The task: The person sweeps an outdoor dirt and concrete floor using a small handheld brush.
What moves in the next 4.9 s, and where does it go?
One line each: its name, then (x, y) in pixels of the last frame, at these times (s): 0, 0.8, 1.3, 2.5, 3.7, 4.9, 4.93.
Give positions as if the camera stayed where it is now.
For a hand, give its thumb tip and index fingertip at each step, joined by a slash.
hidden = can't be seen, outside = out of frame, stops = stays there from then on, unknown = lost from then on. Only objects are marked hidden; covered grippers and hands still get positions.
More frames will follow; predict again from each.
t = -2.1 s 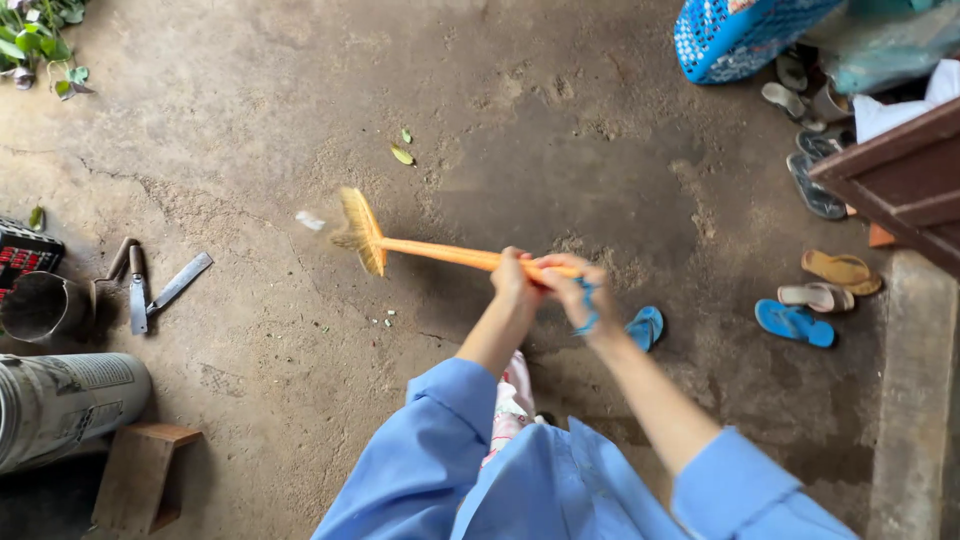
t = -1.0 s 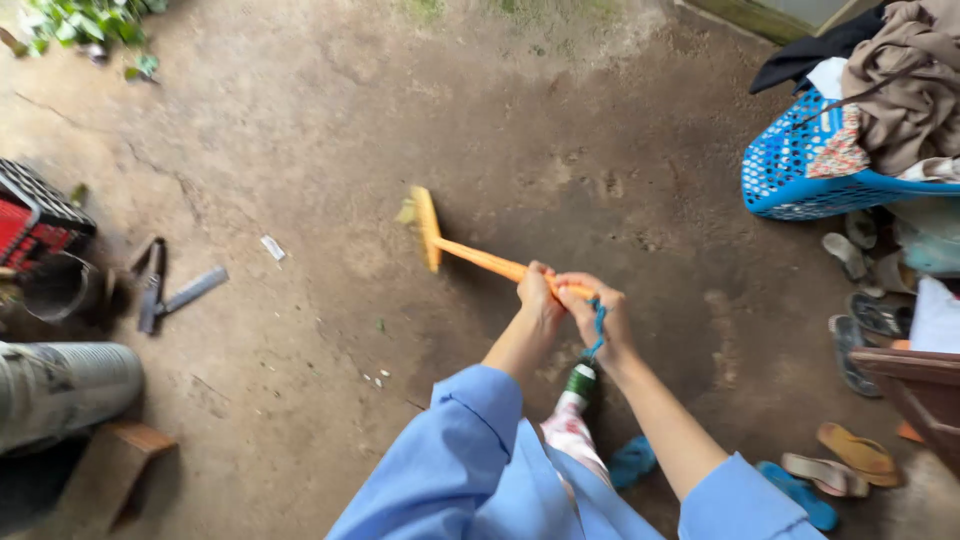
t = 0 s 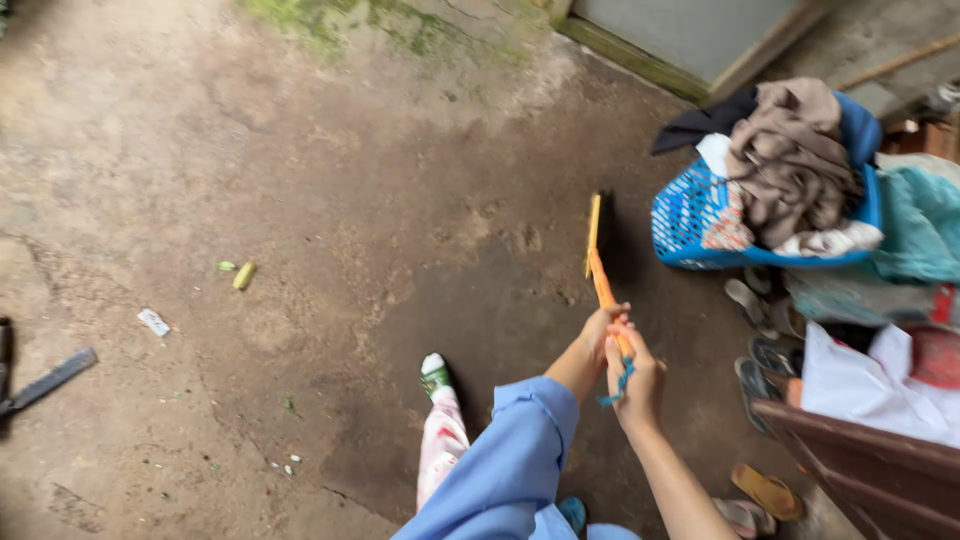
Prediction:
orange-handled broom: (603, 285) (277, 249) (436, 94) (306, 70) (298, 417) (67, 495) (56, 534)
yellow-green leaf: (245, 274) (226, 282) (171, 305) stops
left hand: (626, 299)/(620, 312) (355, 240)/(354, 245) (504, 113)/(507, 118) (339, 81)/(347, 81) (280, 396)/(263, 369) (108, 424)/(95, 409) (107, 445)/(92, 431)
right hand: (611, 340)/(613, 330) (336, 242)/(332, 239) (524, 106)/(520, 98) (285, 28)/(281, 27) (268, 360)/(261, 380) (46, 510)/outside outside

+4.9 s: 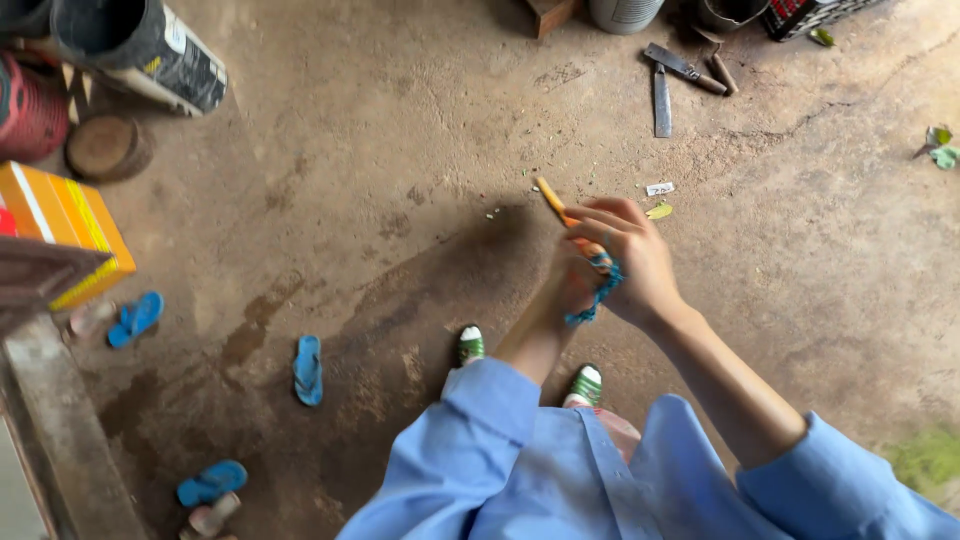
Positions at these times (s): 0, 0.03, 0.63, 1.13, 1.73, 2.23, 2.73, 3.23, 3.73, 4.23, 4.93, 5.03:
orange-handled broom: (571, 224) (552, 213) (412, 226) (612, 164) (397, 66) (547, 81) outside (551, 67) (642, 13) (683, 175) (696, 197) (676, 206)
left hand: (601, 238)/(617, 231) (588, 234)/(604, 226) (442, 233)/(456, 238) (595, 229)/(628, 201) (433, 88)/(446, 97) (544, 127)/(544, 129) (489, 5)/(476, 20) (568, 98)/(565, 110) (651, 61)/(641, 73) (695, 230)/(688, 239) (709, 208)/(717, 228) (701, 211)/(714, 229)
right hand: (570, 253)/(564, 231) (549, 245)/(543, 227) (429, 239)/(437, 255) (592, 180)/(599, 200) (412, 65)/(423, 85) (512, 79)/(512, 95) outside/(458, 6) (558, 71)/(549, 81) (641, 27)/(636, 42) (741, 180)/(722, 192) (731, 221)/(726, 239) (738, 221)/(730, 239)

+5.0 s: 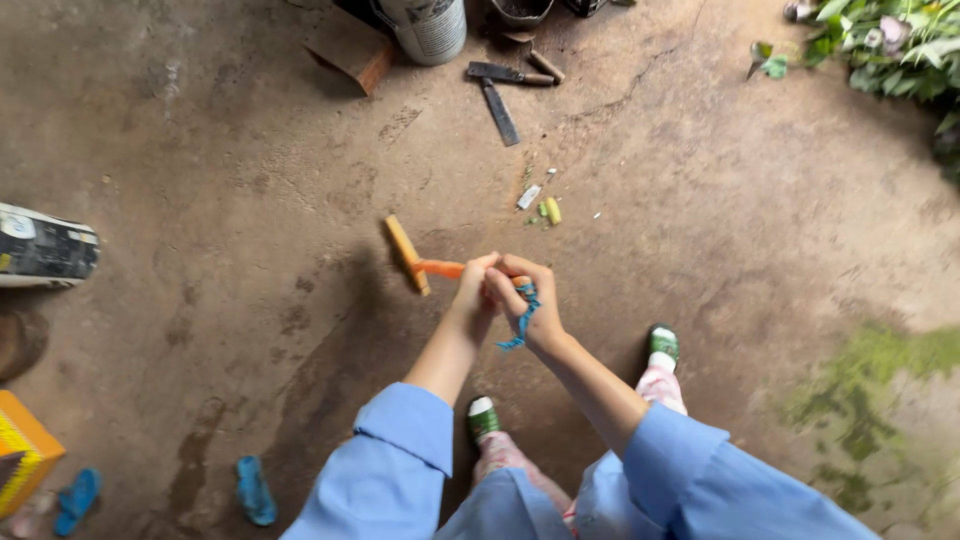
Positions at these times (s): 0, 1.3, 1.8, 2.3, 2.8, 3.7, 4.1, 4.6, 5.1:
orange-handled broom: (447, 268) (628, 177) (799, 55) (860, 182) (860, 177) outside (793, 88) outside outside
small white wrapper: (528, 197) (528, 197) (646, 72) outside stops
yellow-green leaf: (552, 210) (552, 210) (686, 82) outside stops
left hand: (489, 255)/(507, 268) (644, 171)/(651, 180) (796, 79)/(790, 95) (856, 153)/(866, 174) (829, 165)/(844, 176) (906, 22)/(928, 45) (760, 112)/(778, 121) outside outside
right hand: (492, 272)/(496, 290) (672, 184)/(684, 189) (905, 65)/(910, 66) outside (948, 145)/(953, 149) outside (891, 61)/(890, 62) outside outside

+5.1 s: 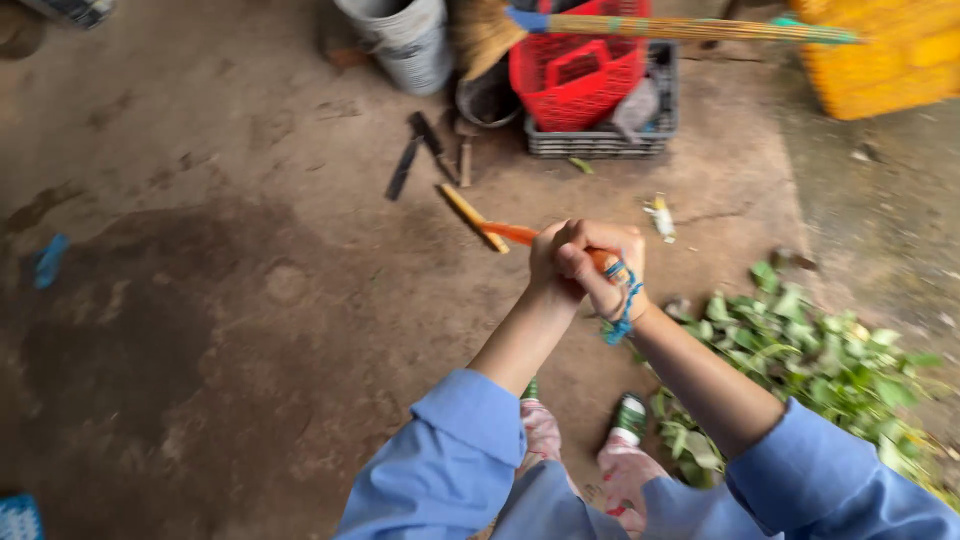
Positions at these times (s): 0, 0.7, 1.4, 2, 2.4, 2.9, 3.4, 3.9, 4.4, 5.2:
orange-handled broom: (522, 234) (421, 252) (353, 276) (279, 283) (208, 278) (248, 266) (131, 323) (186, 268) (325, 231) (379, 221)
left hand: (567, 216)/(575, 234) (456, 256)/(460, 269) (400, 248)/(415, 248) (334, 272)/(345, 276) (272, 267)/(280, 272) (309, 264)/(314, 268) (192, 309)/(200, 311) (244, 283)/(250, 285) (351, 257)/(354, 265) (394, 229)/(402, 241)
right hand: (570, 245)/(579, 265) (419, 269)/(424, 278) (350, 292)/(349, 274) (275, 296)/(277, 288) (189, 293)/(193, 275) (221, 284)/(226, 271) (144, 328)/(148, 315) (153, 311)/(154, 293) (294, 245)/(304, 251) (355, 248)/(361, 256)

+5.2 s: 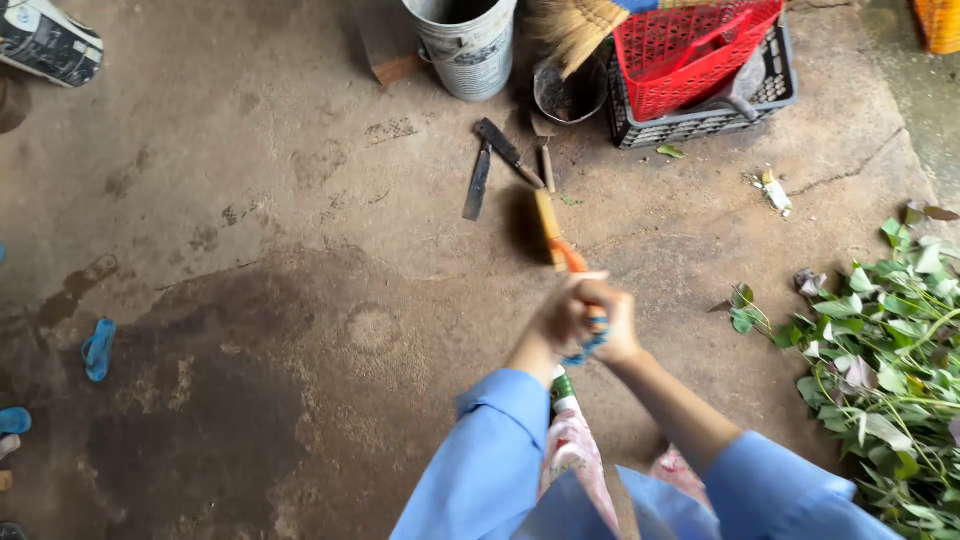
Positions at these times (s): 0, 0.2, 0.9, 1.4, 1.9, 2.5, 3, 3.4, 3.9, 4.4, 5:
orange-handled broom: (573, 261) (629, 259) (781, 241) (879, 236) (810, 229) outside outside outside outside outside outside
small white wrapper: (777, 195) (777, 195) (777, 195) (777, 195) (777, 195) (777, 195) (891, 165) outside (950, 123) stops
yellow-green leaf: (768, 179) (768, 179) (768, 179) (768, 179) (768, 179) (768, 179) (867, 152) outside (919, 136) stops
narrow green leaf: (670, 150) (670, 150) (670, 150) (696, 149) (890, 113) stops
left hand: (582, 265)/(592, 278) (641, 286)/(641, 301) (785, 265)/(796, 281) (886, 259)/(892, 274) (829, 241)/(838, 258) outside outside outside outside outside outside
right hand: (567, 300)/(573, 308) (635, 327)/(643, 338) (862, 289)/(873, 310) (923, 276)/(926, 291) (883, 248)/(888, 265) outside outside outside outside outside outside

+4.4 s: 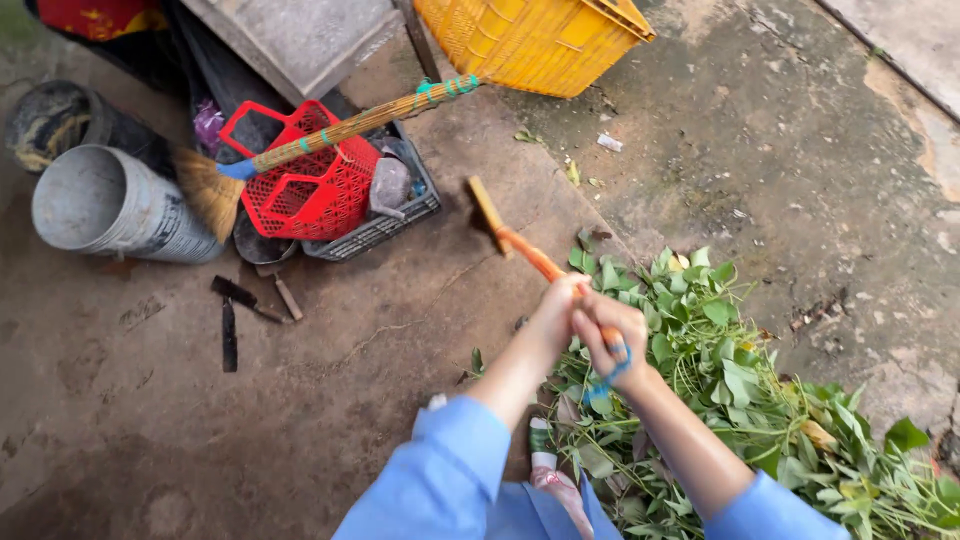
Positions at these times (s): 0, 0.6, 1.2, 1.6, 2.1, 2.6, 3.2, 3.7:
orange-handled broom: (543, 264) (568, 144) (631, 122) (654, 103) (683, 45) (718, 9) (697, 211) outside
left hand: (593, 272)/(587, 285) (601, 200)/(586, 210) (648, 183)/(635, 187) (667, 177)/(657, 182) (684, 96)/(683, 110) (712, 71)/(712, 84) (694, 277)/(682, 282) outside
right hand: (582, 313)/(593, 329) (557, 186)/(565, 201) (626, 117)/(626, 131) (707, 83)/(704, 104) (721, 7)/(725, 29) outside (662, 214)/(632, 233) outside

